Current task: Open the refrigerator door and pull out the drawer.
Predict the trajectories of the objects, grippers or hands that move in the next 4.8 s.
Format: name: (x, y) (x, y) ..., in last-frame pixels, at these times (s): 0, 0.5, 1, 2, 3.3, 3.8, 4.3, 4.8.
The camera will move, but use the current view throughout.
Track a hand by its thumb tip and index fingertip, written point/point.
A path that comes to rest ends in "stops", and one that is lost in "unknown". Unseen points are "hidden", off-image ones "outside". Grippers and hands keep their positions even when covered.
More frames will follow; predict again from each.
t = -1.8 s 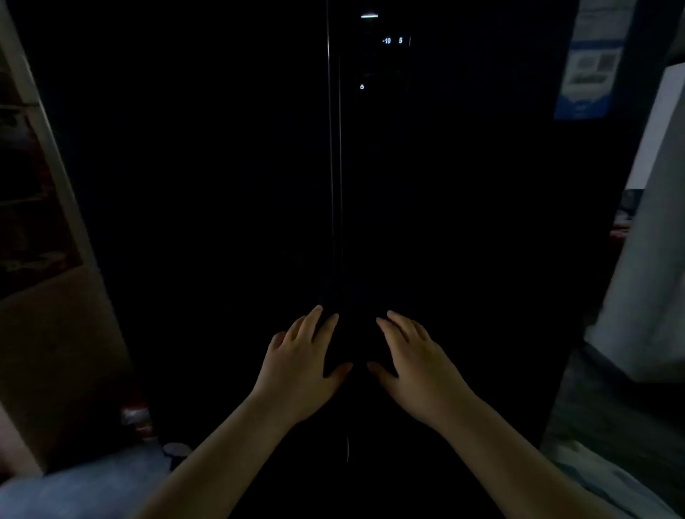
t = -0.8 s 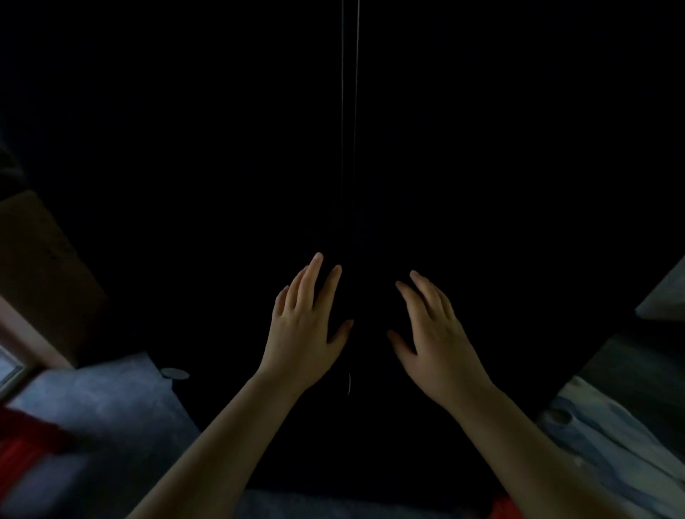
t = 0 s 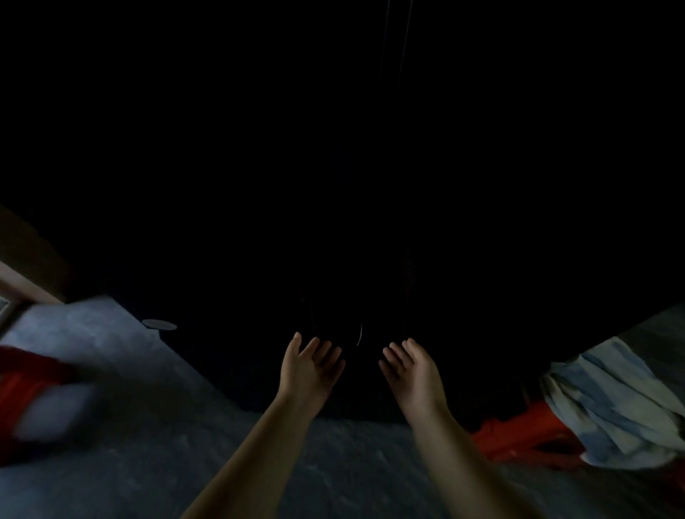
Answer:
black refrigerator door: (203, 139) (203, 139) (203, 139) (232, 229) (230, 232) (228, 237) (222, 234) (211, 250)
black refrigerator door with display and sticker: (524, 161) (524, 161) (524, 161) (460, 240) (458, 243) (488, 256) (494, 250) (519, 268)
left hand: (304, 334)/(321, 339) (303, 345)/(330, 343) (309, 329)/(328, 331) (306, 327)/(322, 335) (308, 326)/(326, 328) (309, 327)/(329, 329) (301, 343)/(319, 353) (285, 373)/(313, 379)
right hand: (405, 345)/(399, 342) (414, 346)/(389, 352) (408, 335)/(389, 336) (406, 332)/(388, 336) (404, 331)/(386, 338) (412, 364)/(386, 368) (412, 363)/(390, 366) (425, 386)/(399, 393)

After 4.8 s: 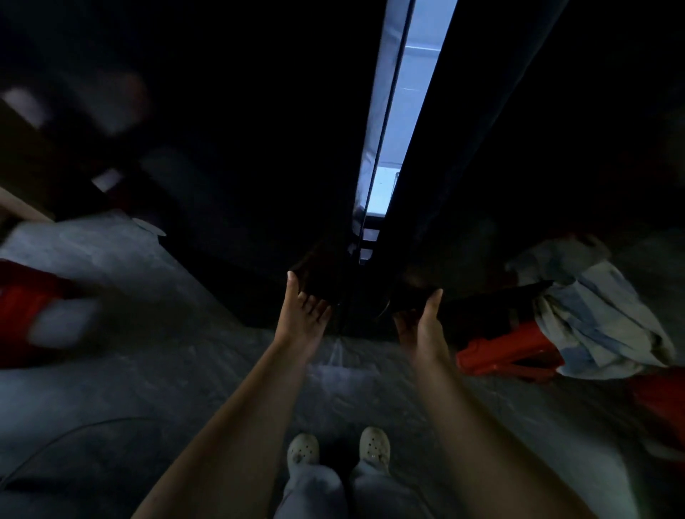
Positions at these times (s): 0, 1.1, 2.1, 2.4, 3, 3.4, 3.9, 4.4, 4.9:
black refrigerator door: (214, 112) (143, 35) (116, 66) (28, 116) outside outside outside outside outside
black refrigerator door with display and sticker: (567, 144) outside stops
left hand: (294, 273)/(320, 284) (331, 354)/(348, 307) (309, 395)/(300, 335) (293, 423)/(258, 368) (257, 439)/(205, 388) (191, 435)/(126, 393) (79, 458)/(19, 423) outside outside
right hand: (434, 290)/(406, 298) (361, 338)/(359, 301) (334, 331)/(321, 285) (308, 379)/(283, 336) (248, 370)/(206, 331) (194, 380)/(136, 349) (125, 397)/(45, 379) (27, 403)/outside outside

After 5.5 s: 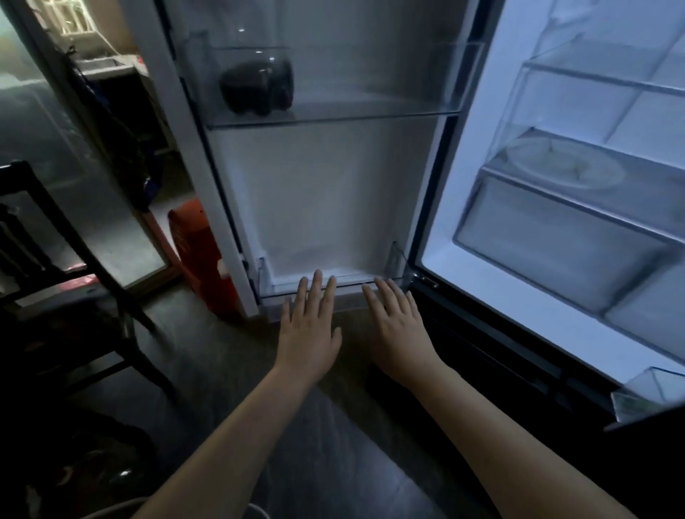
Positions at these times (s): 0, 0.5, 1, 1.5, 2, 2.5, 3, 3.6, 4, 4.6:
black refrigerator door with display and sticker: (658, 449) (658, 449) (658, 449) outside outside outside hidden hidden hidden outside
left hand: (342, 321)/(327, 271) (481, 345)/(493, 295) (531, 349)/(569, 313) (585, 393)/(642, 379) (654, 470)/outside outside outside outside outside outside
right hand: (365, 326)/(366, 277) (514, 358)/(536, 312) (585, 364)/(632, 338) (597, 428)/(660, 415) (639, 507)/outside outside outside outside outside outside

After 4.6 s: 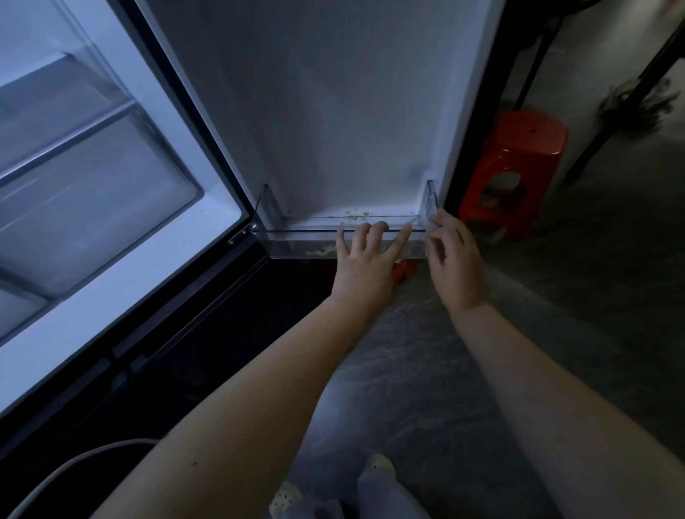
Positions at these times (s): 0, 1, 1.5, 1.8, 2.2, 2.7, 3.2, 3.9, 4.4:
black refrigerator door with display and sticker: (332, 70) (323, 212) stops
clear-front refrigerator drawer: (16, 308) (16, 308) (16, 308) (16, 308) (16, 308) (16, 308) outside outside outside
clear-front refrigerator drawer with stains: (91, 209) (91, 209) (91, 209) (91, 209) (91, 209) (91, 209) (86, 195) (92, 201) (72, 220)
left hand: (393, 264)/(407, 219) (85, 283)/(34, 229) outside outside outside outside outside outside outside
right hand: (428, 239)/(428, 231) (152, 251)/(127, 212) outside outside outside (8, 229)/(0, 231) (8, 212)/outside (22, 218)/(25, 222) outside/(12, 236)

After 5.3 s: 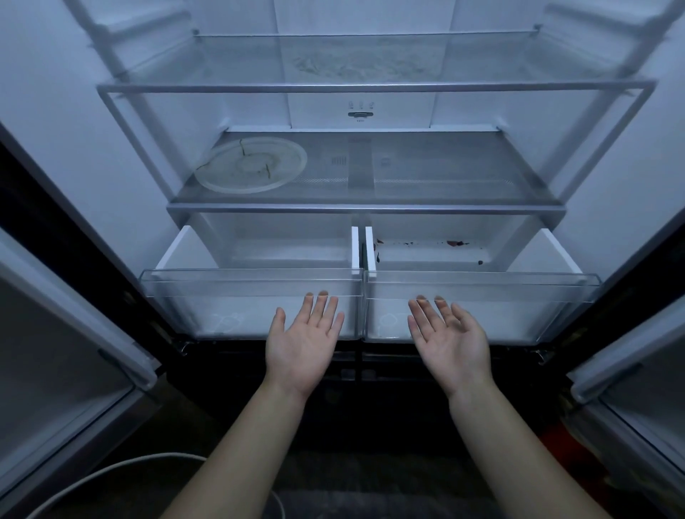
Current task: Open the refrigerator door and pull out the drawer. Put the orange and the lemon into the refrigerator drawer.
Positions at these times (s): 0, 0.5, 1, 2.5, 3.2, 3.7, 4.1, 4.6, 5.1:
clear-front refrigerator drawer: (257, 303) (248, 321) (257, 332) stops
clear-front refrigerator drawer with stains: (476, 307) (483, 322) stops
left hand: (286, 306)/(319, 294) (283, 329)/(311, 314) (278, 333)/(304, 319) unknown
right hand: (442, 303)/(431, 298) (447, 320)/(437, 314) (435, 332)/(419, 320) unknown

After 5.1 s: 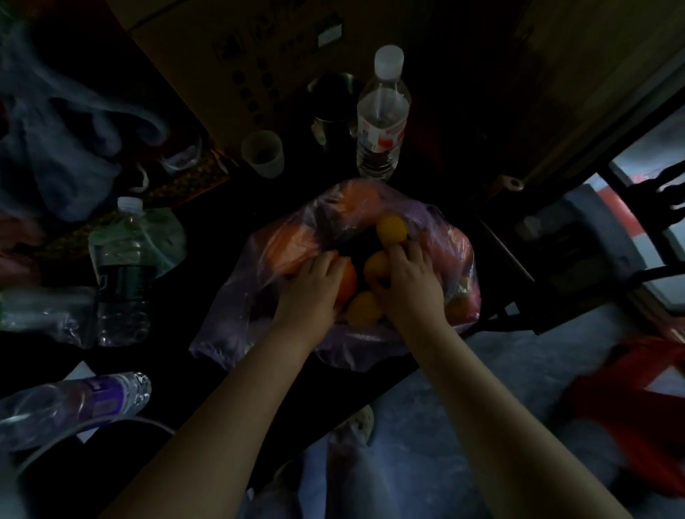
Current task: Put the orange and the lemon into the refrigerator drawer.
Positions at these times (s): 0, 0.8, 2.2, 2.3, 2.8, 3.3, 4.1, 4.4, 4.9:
orange: (338, 279) (323, 291) hidden hidden hidden hidden hidden hidden hidden
left hand: (335, 302)/(345, 254) (321, 316)/(327, 257) unknown

